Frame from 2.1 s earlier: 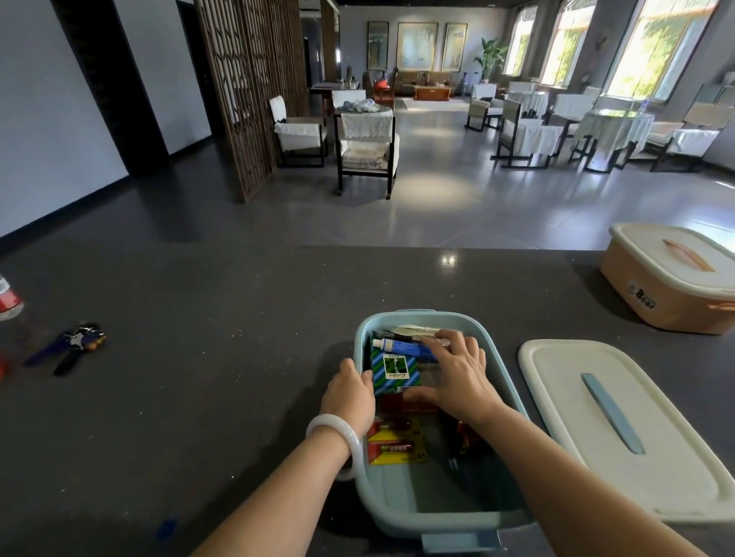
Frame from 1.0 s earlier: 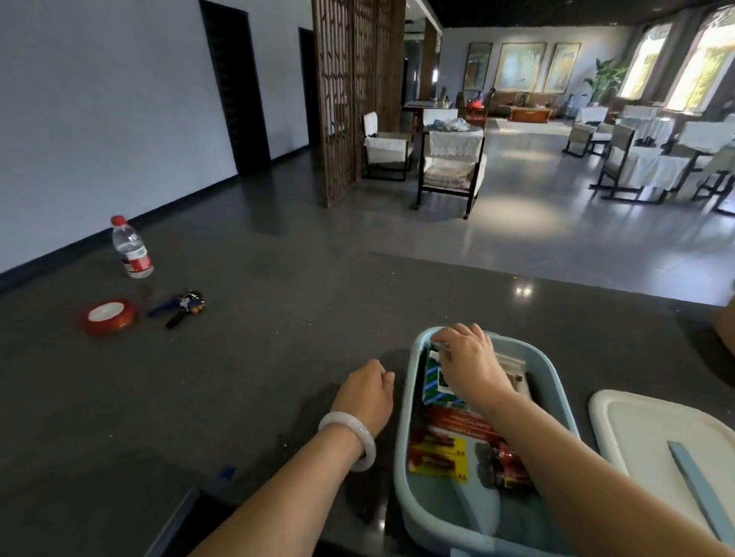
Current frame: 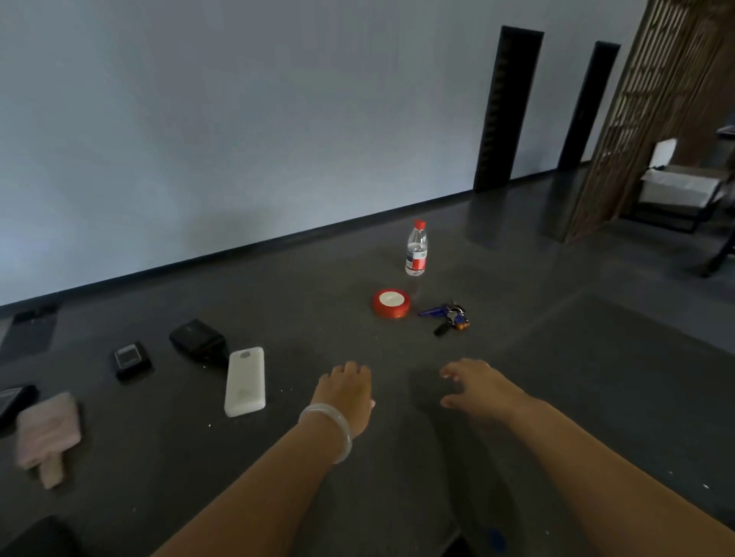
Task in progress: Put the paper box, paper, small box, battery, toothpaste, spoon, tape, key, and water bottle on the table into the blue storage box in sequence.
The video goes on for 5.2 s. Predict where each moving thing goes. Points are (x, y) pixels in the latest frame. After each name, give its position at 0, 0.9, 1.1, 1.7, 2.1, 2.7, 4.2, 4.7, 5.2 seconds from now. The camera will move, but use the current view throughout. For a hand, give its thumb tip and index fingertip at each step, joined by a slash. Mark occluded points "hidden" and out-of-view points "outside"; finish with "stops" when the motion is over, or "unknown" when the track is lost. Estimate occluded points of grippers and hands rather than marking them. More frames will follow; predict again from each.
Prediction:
red tape roll: (392, 302) (390, 306) (385, 309) (479, 336) (499, 356) (498, 355) outside outside outside
bunch of keys: (450, 317) (450, 317) (450, 317) (450, 317) (451, 317) (454, 327) outside outside outside
left hand: (373, 396)/(363, 373) (390, 351)/(371, 322) (389, 351)/(370, 322) (390, 347)/(370, 322) (458, 335)/(446, 311) (461, 337)/(461, 319) outside outside outside
right hand: (440, 399)/(439, 371) (385, 321)/(396, 282) (376, 320)/(385, 287) (460, 342)/(489, 312) (477, 362)/(513, 333) (476, 359)/(513, 332) outside outside outside

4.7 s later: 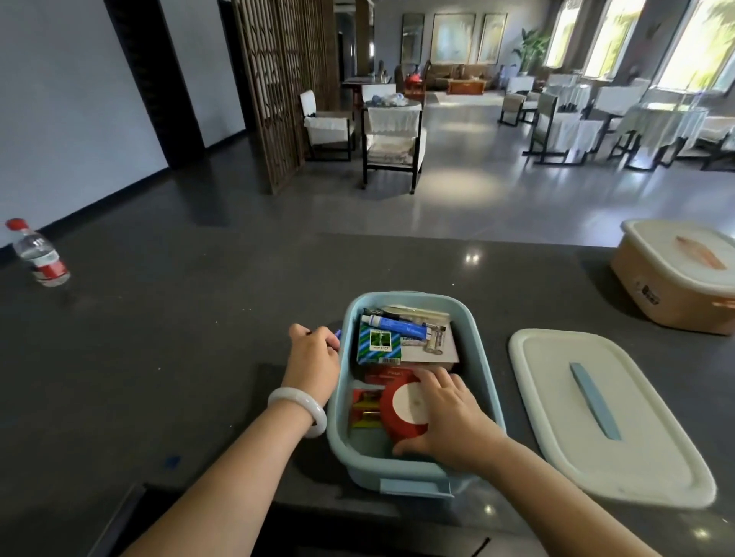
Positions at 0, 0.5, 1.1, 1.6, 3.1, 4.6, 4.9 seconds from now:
red tape roll: (408, 405) (374, 424) (374, 436) (374, 435) (382, 441) stops
bunch of keys: (333, 336) (332, 339) (329, 339) (331, 338) (437, 407) (436, 426) (440, 422)
left hand: (326, 343)/(336, 344) (341, 347)/(338, 342) (341, 348)/(338, 343) (342, 347)/(338, 342) (439, 407)/(448, 396) (426, 417)/(439, 390) (418, 390)/(429, 366)
right hand: (389, 449)/(409, 361) (382, 460)/(374, 386) (384, 454)/(365, 392) (373, 443)/(369, 386) (470, 359)/(475, 332) (468, 358)/(477, 330) (465, 355)/(477, 340)

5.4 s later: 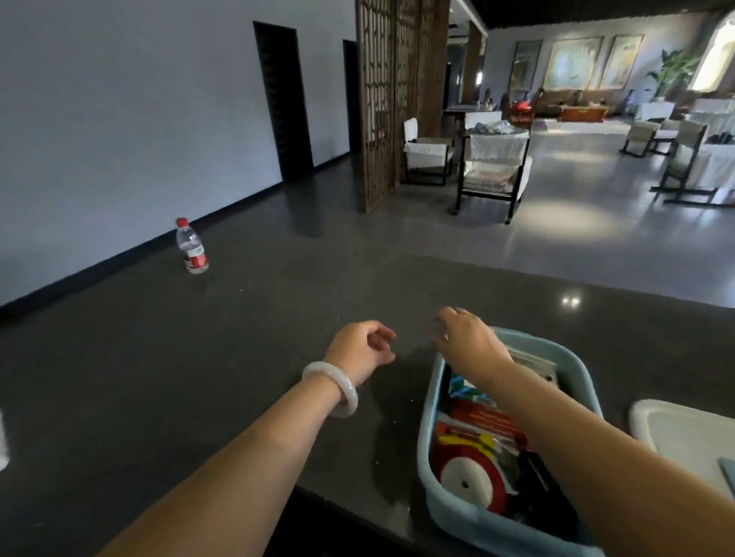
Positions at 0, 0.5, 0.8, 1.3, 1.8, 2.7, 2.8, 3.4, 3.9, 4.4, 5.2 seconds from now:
water bottle with red cap: (192, 247) (192, 247) (192, 247) (192, 247) (192, 247) (233, 261) (240, 261) (350, 238) (510, 297) (560, 401) (503, 458)
left hand: (392, 356)/(396, 341) (203, 331)/(203, 315) (159, 319)/(159, 303) (157, 297)/(151, 283) (185, 316)/(163, 298) (183, 311)/(169, 304) (191, 306)/(186, 303) (301, 323)/(304, 324) (397, 361)/(401, 361) (440, 392)/(438, 382) (437, 387)/(434, 368)
right hand: (430, 332)/(436, 320) (260, 315)/(269, 300) (219, 303)/(226, 292) (190, 277)/(203, 263) (187, 274)/(205, 252) (222, 278)/(236, 267) (229, 279)/(243, 269) (326, 261)/(347, 248) (467, 331)/(497, 317) (527, 446)/(563, 413) (542, 518)/(524, 442)

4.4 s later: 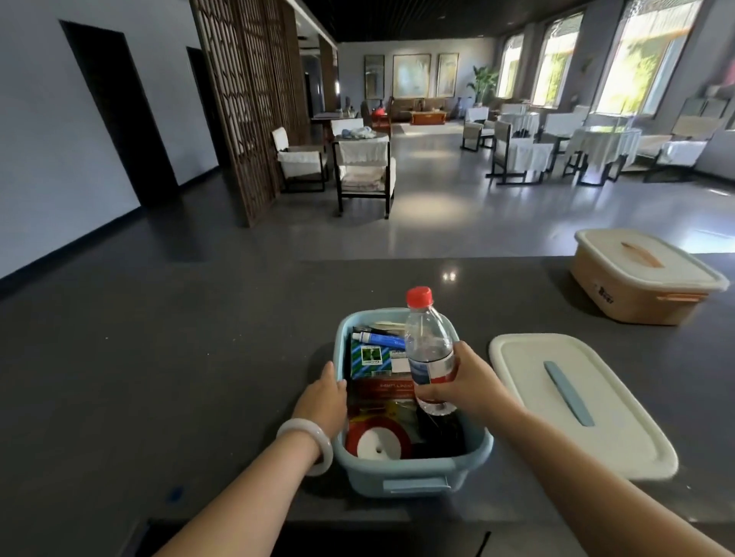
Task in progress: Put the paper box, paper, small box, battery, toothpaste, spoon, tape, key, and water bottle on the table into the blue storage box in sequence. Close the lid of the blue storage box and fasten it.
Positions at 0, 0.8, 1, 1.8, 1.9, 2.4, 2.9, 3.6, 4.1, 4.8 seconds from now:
water bottle with red cap: (430, 351) (399, 413) (397, 424) (394, 439) (394, 438) (394, 439) (394, 439) (400, 441) (391, 442) (391, 442)
left hand: (341, 376)/(339, 369) (337, 372)/(333, 357) (338, 372)/(333, 358) (337, 373)/(331, 359) (337, 373)/(331, 359) (338, 374)/(331, 359) (338, 374)/(331, 359) (338, 372)/(333, 359) (362, 373)/(351, 355) (530, 360)/(513, 344)
right hand: (413, 395)/(434, 360) (435, 448)/(414, 395) (429, 451)/(419, 413) (418, 450)/(412, 423) (419, 450)/(414, 426) (424, 452)/(415, 428) (424, 452)/(415, 428) (408, 421)/(412, 413) (422, 392)/(418, 385) (570, 373)/(565, 354)

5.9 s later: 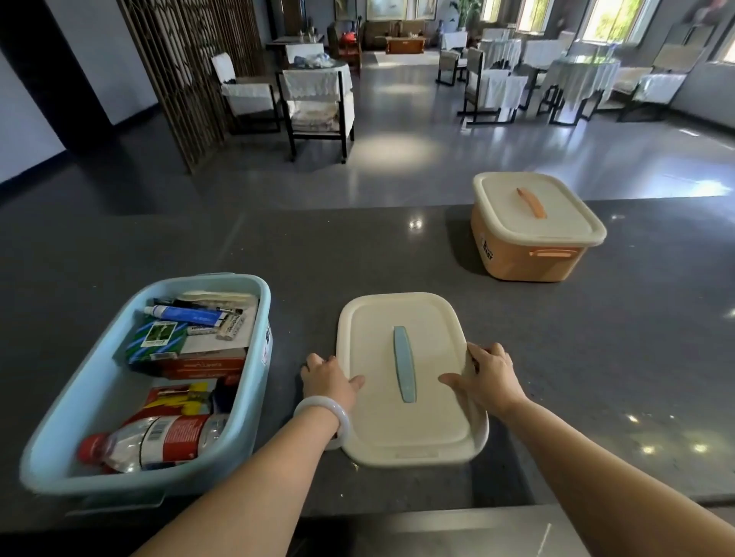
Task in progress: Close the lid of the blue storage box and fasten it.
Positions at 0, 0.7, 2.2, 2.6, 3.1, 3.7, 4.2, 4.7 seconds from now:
cream lid with blue handle: (405, 368) (404, 302) (159, 364) (163, 362) (160, 364) (164, 363) (85, 389) (95, 389)
left hand: (361, 373)/(336, 370) (341, 304)/(338, 300) (74, 368)/(90, 363) (78, 365)/(97, 367) (73, 366)/(97, 358) (77, 367)/(66, 347) (68, 517)/(96, 441) (99, 501)/(104, 442)
right hand: (439, 373)/(463, 345) (453, 295)/(468, 276) (239, 348)/(244, 345) (237, 346)/(246, 336) (236, 350)/(236, 348) (236, 347)/(263, 332) (86, 513)/(130, 435) (112, 514)/(123, 448)

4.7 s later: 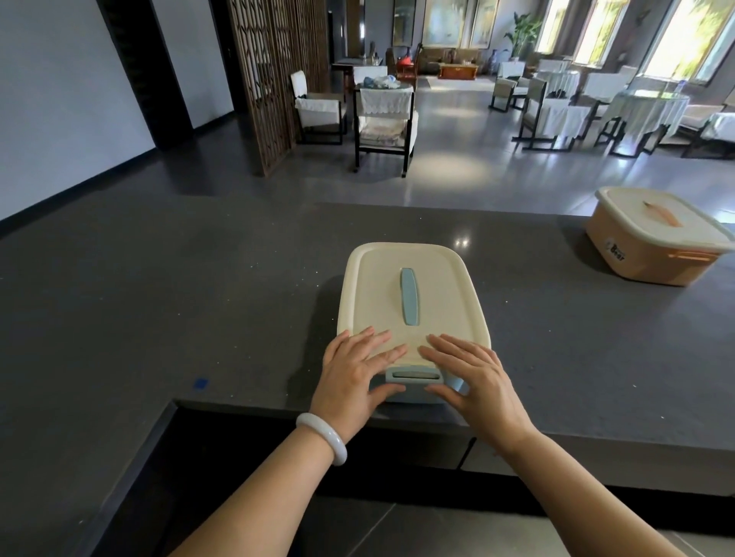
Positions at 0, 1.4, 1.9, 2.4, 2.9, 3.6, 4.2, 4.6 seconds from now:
cream lid with blue handle: (410, 300) (413, 297) (420, 305) (421, 311) (436, 332) (442, 337) stops
blue storage box: (412, 389) (417, 381) (405, 385) (415, 393) (441, 419) (420, 420) stops
left hand: (399, 382)/(403, 341) (371, 302)/(372, 292) (377, 272)/(370, 256) (376, 291)/(360, 272) (383, 340)/(355, 314) (355, 345)/(336, 327) (354, 342)/(331, 318) (356, 343)/(332, 319)
right hand: (426, 387)/(423, 345) (470, 315)/(478, 290) (476, 296)/(464, 275) (414, 313)/(432, 280) (406, 337)/(415, 302) (368, 344)/(378, 309) stops

